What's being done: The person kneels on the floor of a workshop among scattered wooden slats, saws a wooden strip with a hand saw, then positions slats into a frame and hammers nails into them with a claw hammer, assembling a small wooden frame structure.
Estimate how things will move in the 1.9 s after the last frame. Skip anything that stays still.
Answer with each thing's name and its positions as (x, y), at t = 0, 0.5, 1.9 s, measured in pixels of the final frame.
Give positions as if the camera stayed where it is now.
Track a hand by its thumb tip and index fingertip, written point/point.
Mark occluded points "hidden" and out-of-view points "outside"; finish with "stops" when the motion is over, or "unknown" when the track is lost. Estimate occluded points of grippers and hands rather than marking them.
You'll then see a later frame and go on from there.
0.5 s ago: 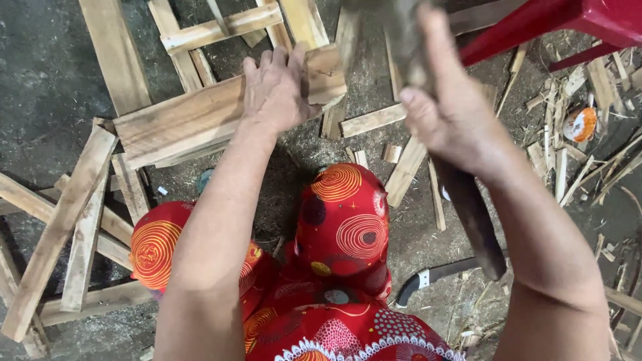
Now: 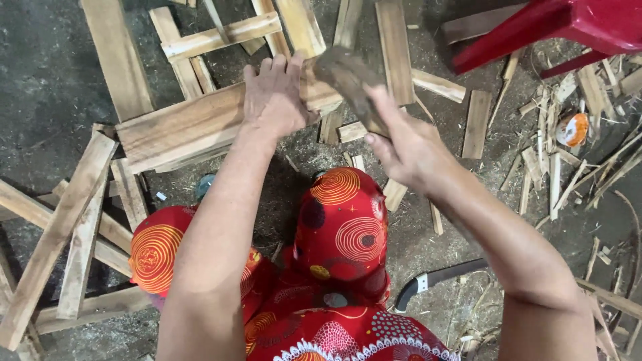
claw hammer with dark handle: (372, 110) (404, 125) (390, 141)
left hand: (314, 116)/(303, 55) (313, 118)/(298, 52) (311, 113)/(280, 72)
right hand: (370, 126)/(368, 87) (381, 111)/(387, 54) (384, 151)/(400, 99)

